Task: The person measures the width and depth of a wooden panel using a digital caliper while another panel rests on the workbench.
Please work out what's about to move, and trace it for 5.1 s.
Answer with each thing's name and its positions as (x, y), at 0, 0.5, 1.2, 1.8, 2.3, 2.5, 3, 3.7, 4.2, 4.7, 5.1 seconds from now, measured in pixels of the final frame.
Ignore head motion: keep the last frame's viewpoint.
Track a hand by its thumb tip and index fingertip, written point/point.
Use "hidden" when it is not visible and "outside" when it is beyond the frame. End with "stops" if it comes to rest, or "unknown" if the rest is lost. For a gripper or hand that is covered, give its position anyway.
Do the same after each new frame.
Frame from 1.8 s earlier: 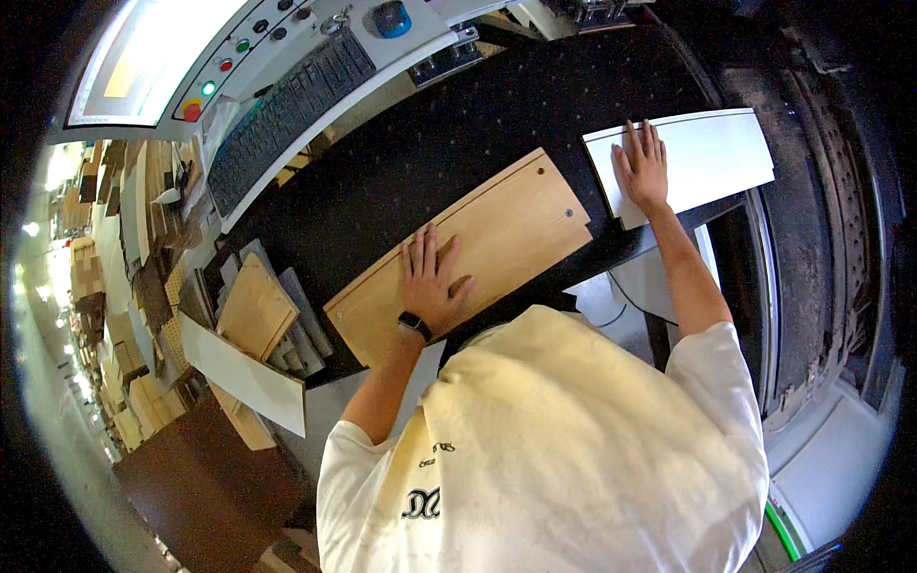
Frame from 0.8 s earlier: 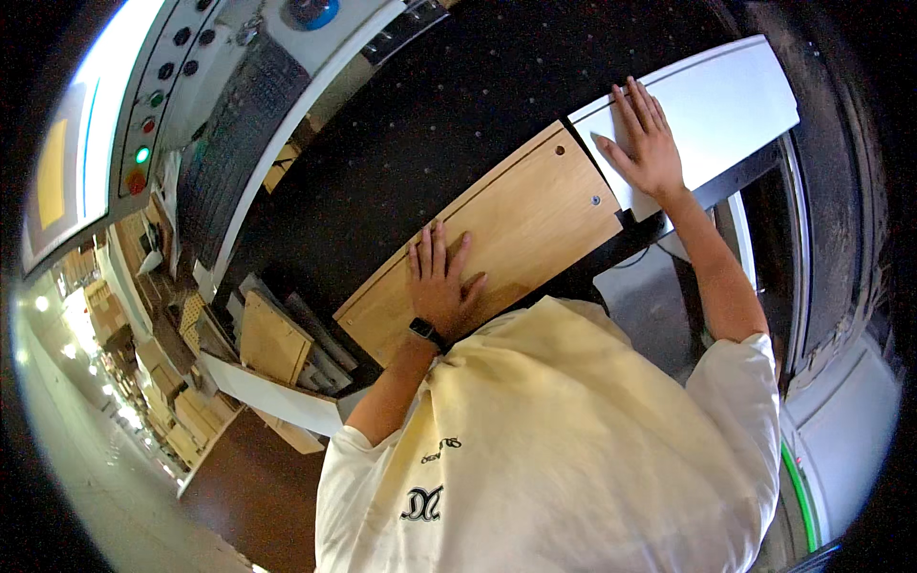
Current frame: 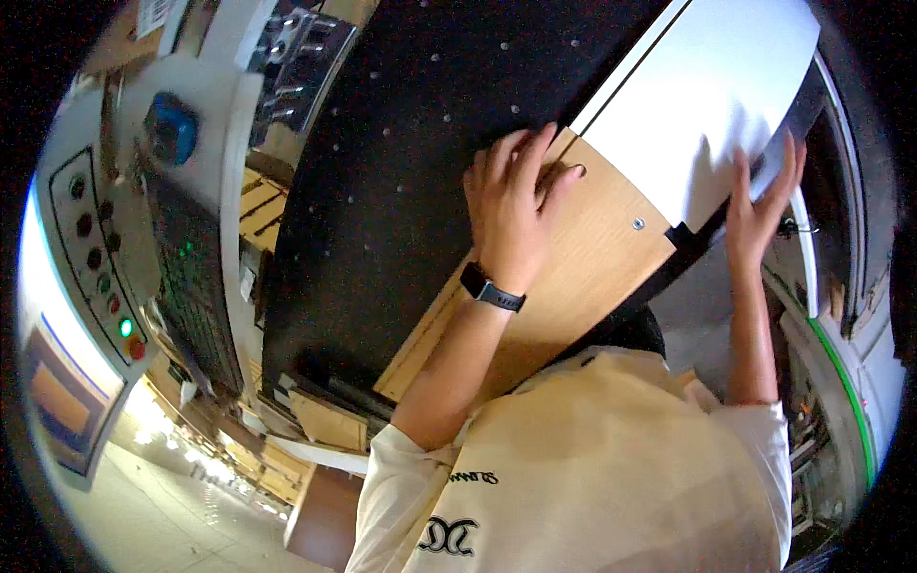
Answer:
short grooved wooden panel with notched corner: (559, 279) (568, 265) (583, 270) (582, 268) (585, 267) (586, 269) (586, 271) (584, 271) (573, 263) (500, 276) (500, 276)
short grooved white panel: (709, 100) (664, 86) (657, 97) (661, 99) (658, 97) (657, 97) (657, 99) (659, 102) (671, 98) (761, 89) (717, 90)
left hand: (575, 172)/(550, 131) (583, 158)/(569, 121) (591, 162)/(577, 124) (592, 172)/(551, 103) (598, 162)/(546, 98) (596, 170)/(546, 100) (592, 172)/(551, 103) (590, 170)/(556, 108) (567, 144)/(556, 112) (497, 279)/(478, 251) (242, 391)/(234, 390)
right hand: (736, 155)/(786, 136) (719, 177)/(763, 162) (731, 188)/(766, 170) stops

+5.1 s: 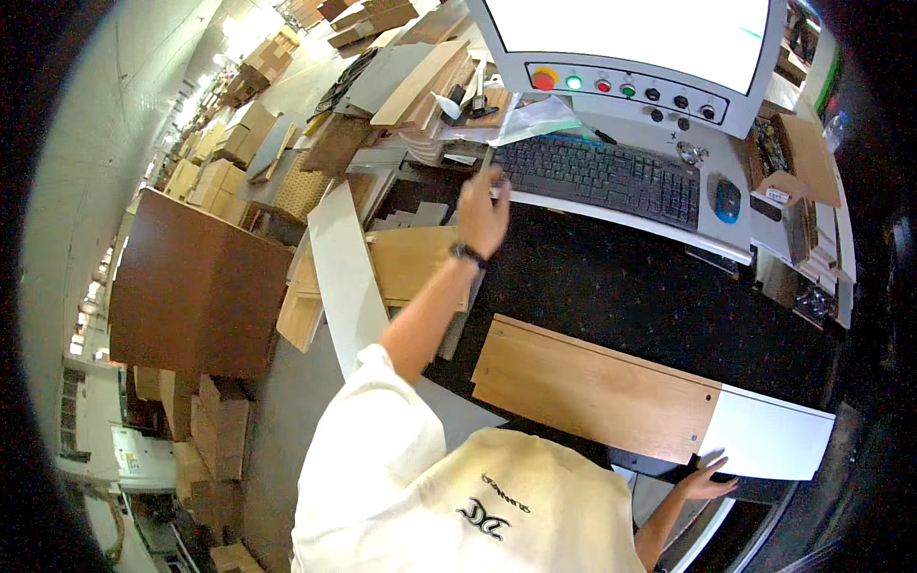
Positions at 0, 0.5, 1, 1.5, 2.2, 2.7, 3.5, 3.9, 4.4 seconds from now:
short grooved wooden panel with notched corner: (599, 391) (599, 391) (599, 391) (599, 391) (599, 391) (599, 391) (599, 391) (599, 391) (611, 416)
black digital caliper: hidden hidden hidden hidden (693, 411) (734, 403) (727, 411) (729, 416) (723, 426)
left hand: (509, 184)/(503, 173) (445, 78)/(429, 65) (469, 89)/(442, 92) (451, 87)/(426, 96) (683, 410)/(701, 402) (731, 380)/(743, 381) (727, 375)/(748, 373) (727, 376)/(749, 374) (694, 385)/(721, 373)
right hand: (727, 457)/(738, 479) (697, 471)/(712, 493) (692, 478)/(713, 490) (705, 488)/(722, 493) (684, 427)/(709, 409) (721, 413)/(739, 410) (708, 433)/(731, 425) stops

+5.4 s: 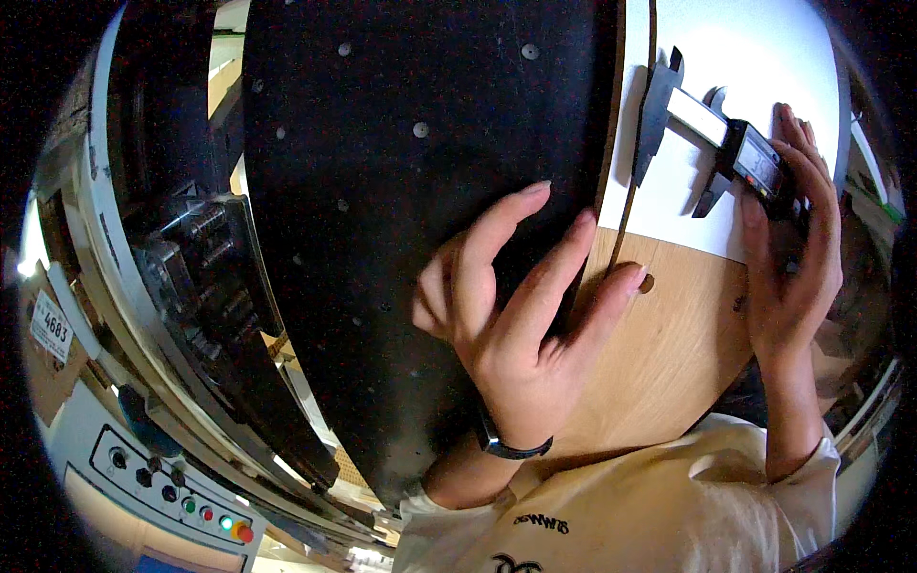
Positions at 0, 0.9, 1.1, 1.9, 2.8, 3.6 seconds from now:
black digital caliper: (754, 162) (730, 187) (729, 184) (735, 183) (733, 175) (731, 171)
left hand: (610, 278)/(579, 220) (605, 271)/(554, 193) (606, 269)/(556, 193) (615, 272)/(568, 194) (608, 265)/(553, 193) (608, 269)/(555, 192)
right hand: (767, 191)/(783, 136) (744, 222)/(766, 153) (744, 219)/(765, 152) (750, 217)/(768, 153) (753, 212)/(757, 140) (748, 213)/(755, 135)

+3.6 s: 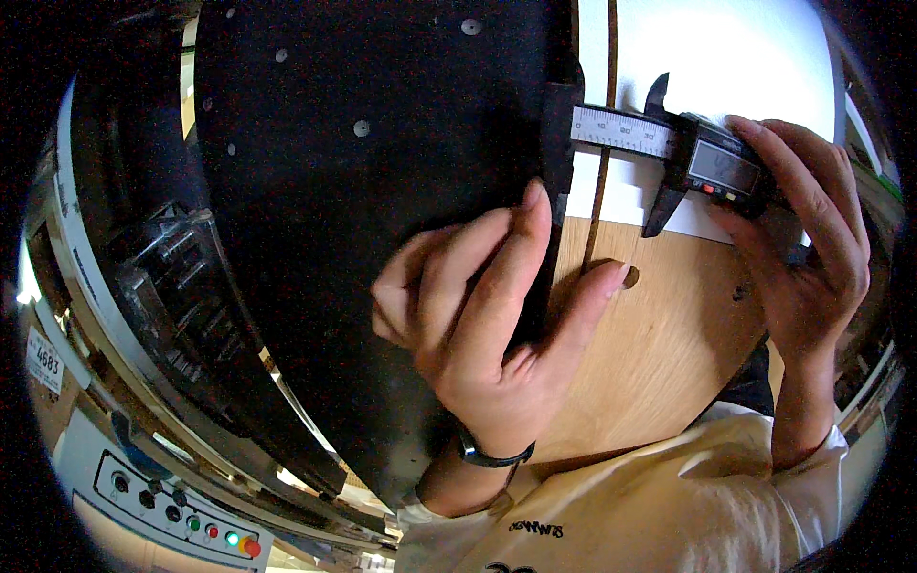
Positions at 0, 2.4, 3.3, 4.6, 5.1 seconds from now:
right hand: (739, 208)/(746, 127) (731, 204)/(738, 123) (730, 202)/(738, 122) (725, 200)/(731, 115) (728, 199)/(732, 110)

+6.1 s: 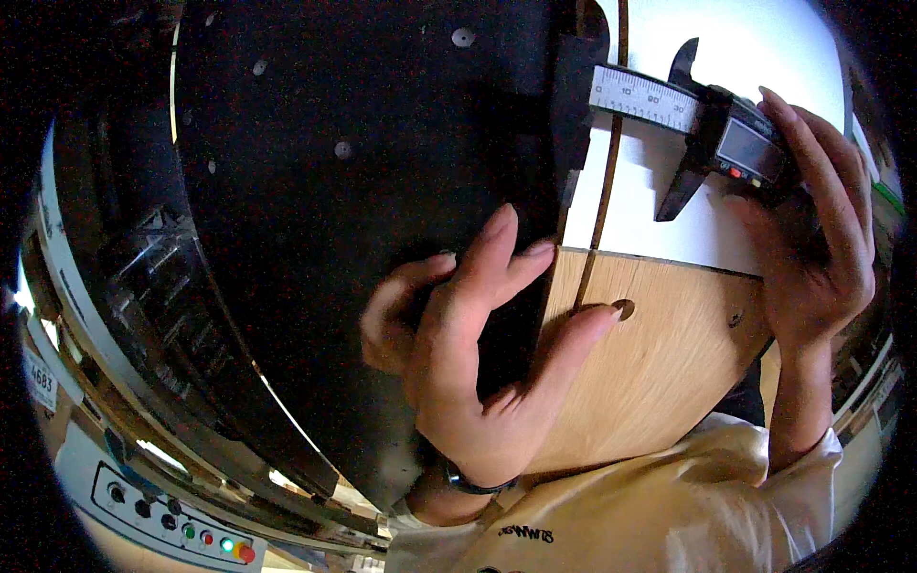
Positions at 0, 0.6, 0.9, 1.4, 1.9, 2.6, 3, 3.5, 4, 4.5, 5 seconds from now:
short grooved wooden panel with notched corner: (633, 380) (636, 399) (632, 403) (618, 423) (621, 409) (625, 472) stops
black digital caliper: (747, 145) (781, 98) (790, 102) (801, 124) (775, 105) (718, 526) outside (632, 509) (617, 563) stops
long plain white panel: hidden hidden hidden hidden hidden (530, 557) (530, 557) (523, 535) (520, 525) (537, 538) (559, 539)
stack of long grooved wooden panels: hidden hidden hidden hidden hidden (502, 534) (502, 534) (502, 534) (504, 532) (507, 533) (520, 542)
left hand: (575, 318)/(487, 211) (577, 348)/(502, 277) (572, 350)/(493, 282) (552, 369)/(473, 318) (557, 361)/(487, 306) (708, 445)/(587, 515) (686, 507)/(593, 537) (561, 525)/(560, 524) (555, 521)/(556, 504) (568, 534)/(570, 517) (591, 540)/(590, 527)
right hand: (749, 190)/(774, 99) (756, 146)/(774, 56) (758, 140)/(774, 53) (744, 153)/(759, 63) (738, 142)/(749, 56) (741, 313)/(737, 259) (654, 456)/(625, 455) (597, 409)/(581, 415) (499, 495)/(474, 463) (496, 498)/(483, 468) (526, 512)/(511, 478)

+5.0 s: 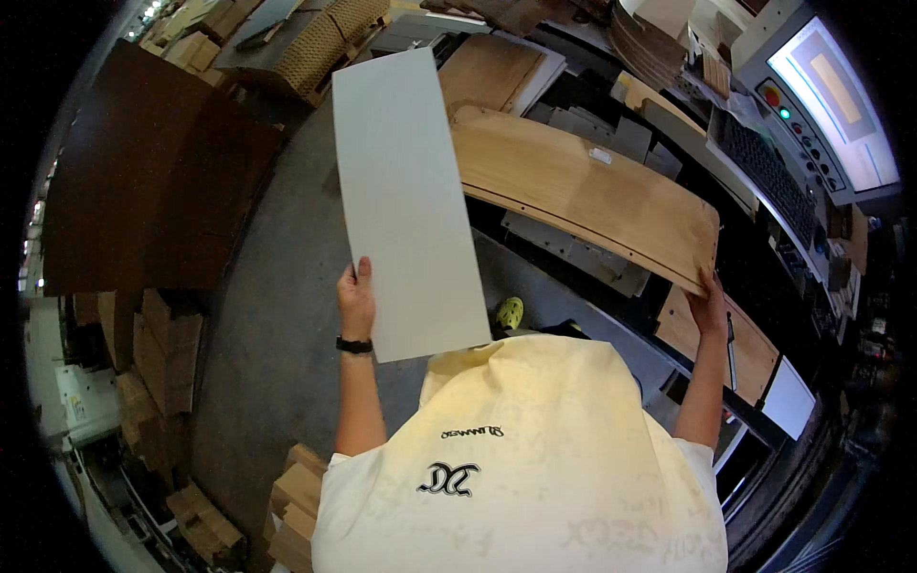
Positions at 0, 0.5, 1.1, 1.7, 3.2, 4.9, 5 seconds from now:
long plain white panel: (405, 203) (385, 197) (408, 181) (408, 184) stops
stack of long grooved wooden panels: (580, 186) (594, 216) (621, 243) (627, 234) (625, 221) (624, 221) (618, 219)
left hand: (366, 259)/(377, 261) (346, 232)/(355, 242) (374, 207)/(363, 214) (376, 215)/(353, 213) (505, 239)/(494, 213) (498, 186)/(492, 165) (495, 188)/(489, 165)
right hand: (706, 267)/(700, 261) (709, 311)/(707, 307) (715, 349)/(713, 342) (709, 337)/(708, 332) (707, 333)/(712, 328) (705, 335)/(703, 329) (703, 334)/(700, 328)

